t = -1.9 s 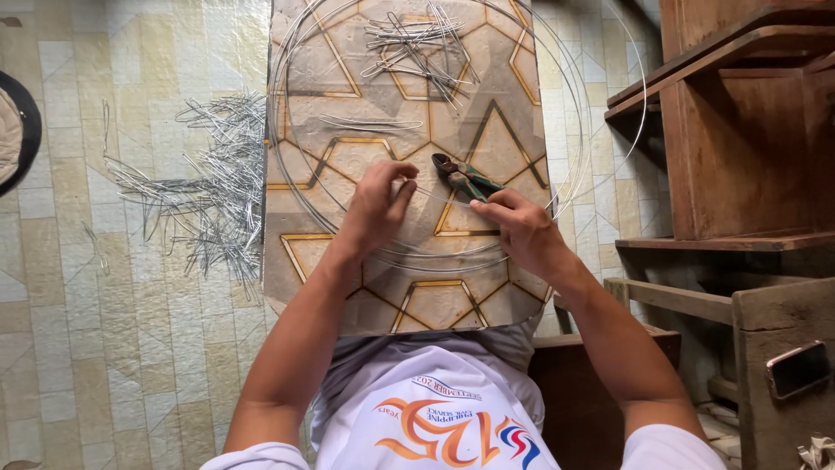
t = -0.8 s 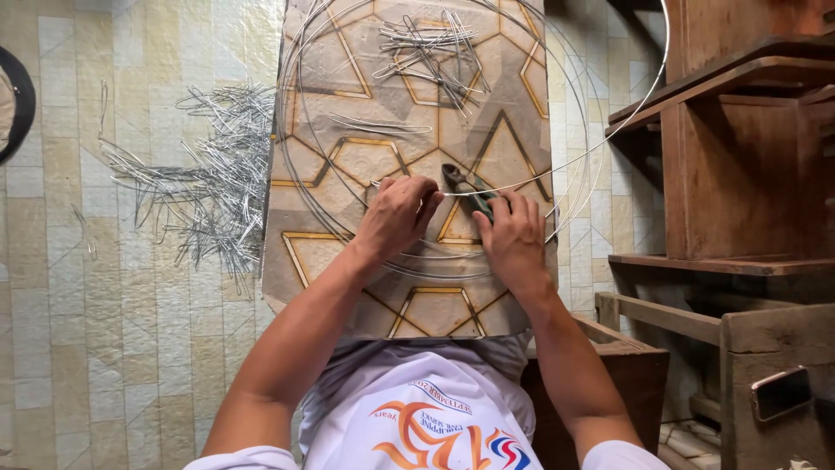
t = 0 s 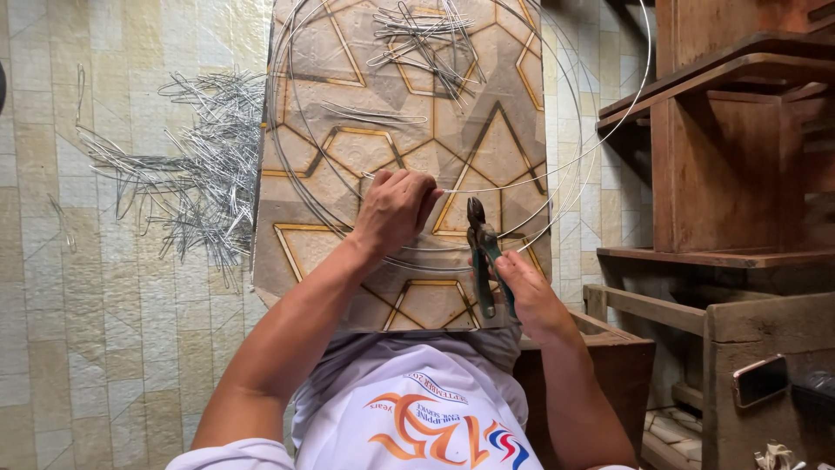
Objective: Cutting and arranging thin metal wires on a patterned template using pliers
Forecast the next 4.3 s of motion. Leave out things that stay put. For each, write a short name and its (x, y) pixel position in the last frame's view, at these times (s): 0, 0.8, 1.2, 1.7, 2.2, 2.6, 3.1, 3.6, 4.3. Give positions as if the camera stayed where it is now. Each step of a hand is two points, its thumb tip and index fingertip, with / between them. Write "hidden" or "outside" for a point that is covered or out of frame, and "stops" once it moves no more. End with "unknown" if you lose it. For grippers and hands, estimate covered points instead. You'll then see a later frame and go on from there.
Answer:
green-handled cutting pliers: (484, 251) (484, 242) (484, 242) (485, 237) (485, 233) (483, 236) (481, 242) stops
large coil of thin wire: (425, 120) (422, 122) (422, 121) (421, 120) (427, 120) (437, 123) (451, 123) (448, 117) (442, 112)
left hand: (440, 190)/(432, 191) (441, 193)/(433, 194) (441, 192)/(432, 195) (441, 193)/(433, 196) (442, 195)/(436, 196) (441, 199)/(439, 199) (496, 209)/(506, 182) (493, 205)/(487, 202) (491, 202)/(482, 201)
right hand: (495, 250)/(479, 261) (487, 244)/(475, 260) (490, 247)/(480, 262) (494, 245)/(487, 237) (476, 245)/(477, 265) (454, 264)/(478, 259) (455, 258)/(472, 260) stops

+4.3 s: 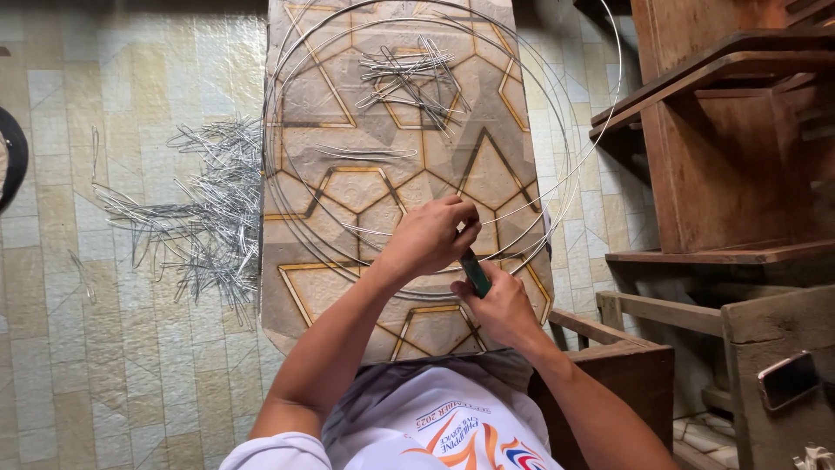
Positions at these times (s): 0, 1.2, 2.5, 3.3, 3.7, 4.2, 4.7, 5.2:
green-handled cutting pliers: (472, 268) (476, 268) (452, 256) stops
small bunch of short straight wires: (365, 154) (365, 154) (383, 140) (429, 186) (433, 187) (434, 187) (434, 188) (420, 182)
left hand: (478, 230)/(471, 228) (451, 204)/(444, 208) (421, 157)/(418, 157) (416, 182)/(418, 171) (416, 183)/(420, 171) (417, 181)/(420, 169) (418, 181)/(422, 172) (379, 163)/(383, 157)
right hand: (453, 286)/(467, 290) (472, 287)/(483, 261) (470, 229)/(469, 217) (451, 200)/(460, 199) (452, 198)/(461, 195) (453, 197)/(460, 194) (451, 197)/(458, 195) (441, 205)/(450, 186)

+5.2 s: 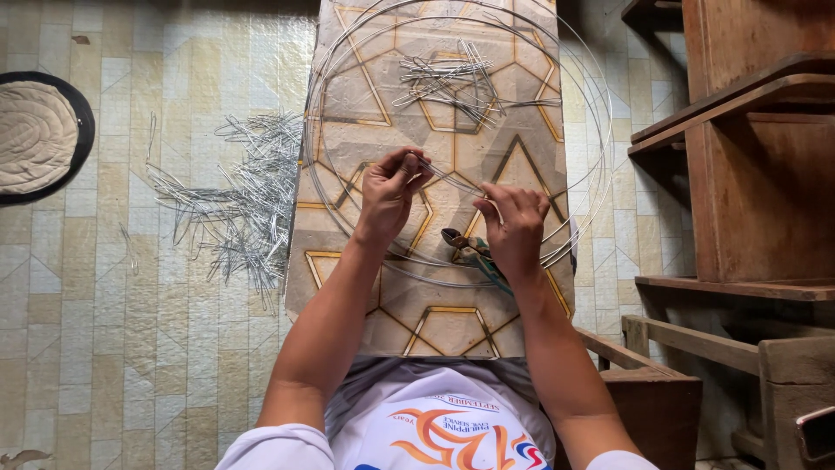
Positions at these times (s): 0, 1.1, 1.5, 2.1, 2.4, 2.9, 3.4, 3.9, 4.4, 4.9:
small bunch of short straight wires: (453, 179) (441, 178) (437, 175) (426, 172) (428, 175) (431, 179) (435, 180) (417, 167) (428, 152) (428, 152)
short straight wire length: hidden hidden hidden hidden hidden hidden hidden hidden (472, 200) (509, 195)
left hand: (414, 157)/(419, 152) (482, 206)/(479, 190) (475, 198)/(473, 187) (447, 187)/(444, 177) (453, 193)/(449, 184) (454, 196)/(456, 194) (462, 194)/(464, 191) (409, 172)/(410, 156) (475, 208)/(482, 200) (475, 198)/(480, 195)
right hand: (472, 202)/(482, 184) (479, 202)/(478, 199) (471, 200)/(472, 192) (478, 198)/(476, 191) (477, 199)/(475, 195) (476, 199)/(474, 197) (473, 199)/(471, 196) (477, 197)/(475, 196) (477, 204)/(484, 198) (464, 213)/(543, 198)

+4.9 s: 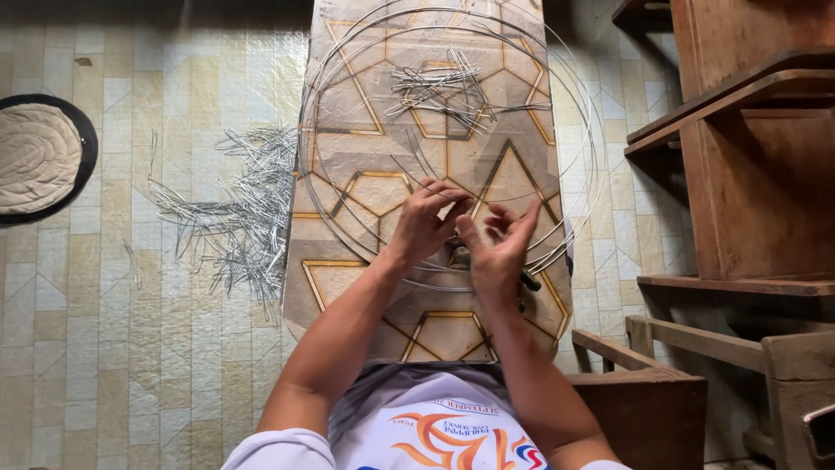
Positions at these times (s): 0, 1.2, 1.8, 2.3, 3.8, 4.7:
short straight wire length: (502, 200) (494, 182) (499, 183) (511, 183) (512, 183) (492, 188)
left hand: (470, 203)/(474, 200) (471, 212)/(470, 216) (466, 207)/(466, 208) (466, 210)/(460, 214) (461, 211)/(459, 212) (430, 199)/(424, 200)
right hand: (459, 218)/(536, 201) (471, 194)/(493, 196) (474, 187)/(485, 192) (473, 189)/(486, 195) (466, 193)/(477, 198) (494, 183)/(495, 187)

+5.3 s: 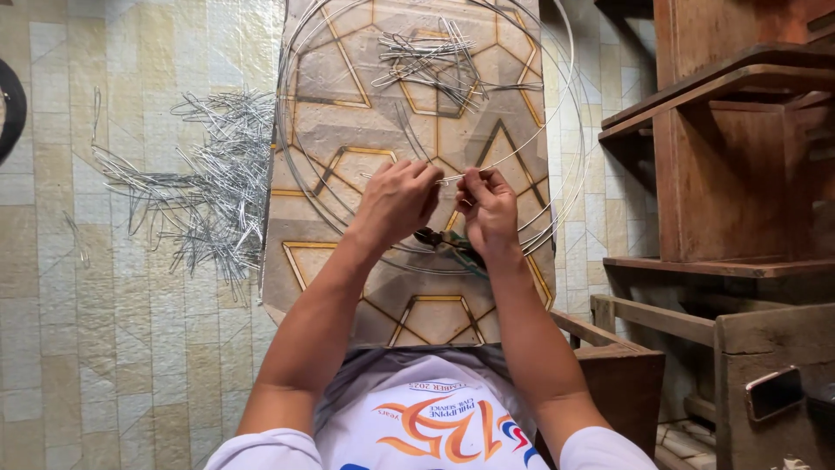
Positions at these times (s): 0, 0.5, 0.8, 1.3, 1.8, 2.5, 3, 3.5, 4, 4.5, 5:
green-handled cutting pliers: (454, 248) (462, 245) (471, 245) (490, 228) (488, 223) (484, 220) (491, 218) (486, 214) (480, 212) stops
short straight wire length: (450, 179) (417, 178) (416, 177) (408, 181) (410, 179) (409, 178) (413, 181) (409, 179) (405, 181) (404, 183) (401, 193)
left hand: (442, 189)/(435, 184) (441, 186)/(435, 182) (435, 183)/(432, 178) (440, 186)/(437, 181) (443, 186)/(437, 183) (442, 186)/(438, 183) (445, 189)/(442, 187) (443, 186)/(438, 184) (440, 185)/(435, 185) (438, 187)/(434, 185) (454, 185)/(460, 168)
right hand: (470, 171)/(471, 174) (465, 276)/(480, 253) (482, 267)/(490, 260) (509, 236)/(500, 247) (505, 230)/(499, 241) (496, 227)/(489, 240) (481, 234)/(490, 231) (465, 251)/(485, 239) (464, 238)/(481, 245) stops

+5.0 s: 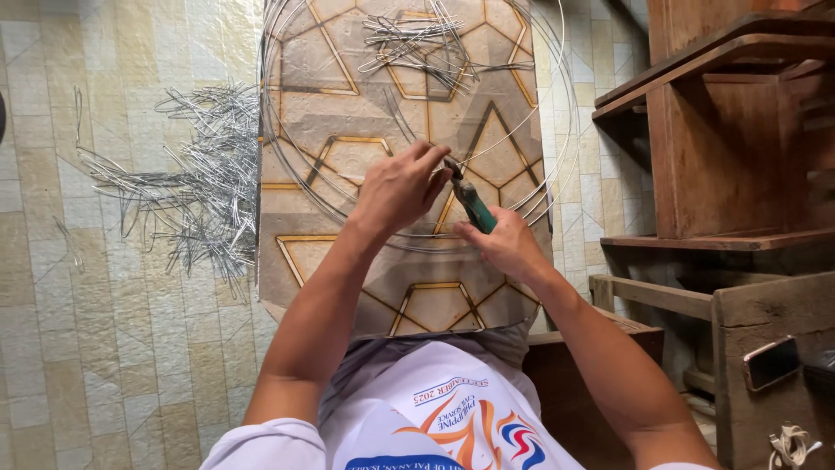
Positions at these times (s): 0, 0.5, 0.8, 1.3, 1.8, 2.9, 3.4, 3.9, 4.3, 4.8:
green-handled cutting pliers: (470, 201) (466, 211) (463, 212) (461, 223) (455, 250) stops
large coil of thin wire: (417, 111) (420, 103) (422, 104) (421, 108) (429, 96) (438, 102) (436, 101) (443, 109) (451, 112) (451, 109)
small bunch of short straight wires: (399, 116) (399, 116) (399, 116) (399, 116) (399, 116) (399, 116) (399, 116) (390, 142) (406, 170) (414, 180)
short straight wire length: (391, 183) (389, 193) (387, 199) (379, 193) (384, 193) hidden hidden hidden hidden hidden
left hand: (443, 172)/(449, 154) (463, 168)/(457, 165) (459, 172)/(453, 170) (448, 170)/(444, 170) (447, 190)/(435, 189) (434, 182)/(443, 151) (421, 183)/(425, 166) (428, 174)/(427, 174) (441, 183)/(425, 163) (429, 223)/(432, 207)
right hand: (456, 228)/(476, 237) (452, 235)/(467, 236) (453, 236)/(466, 236) (457, 247)/(468, 234) (487, 203)/(481, 170) (469, 185)/(468, 179) (470, 185)/(469, 180) (475, 216)/(475, 213) (479, 210)/(479, 203) (500, 209)/(497, 199)

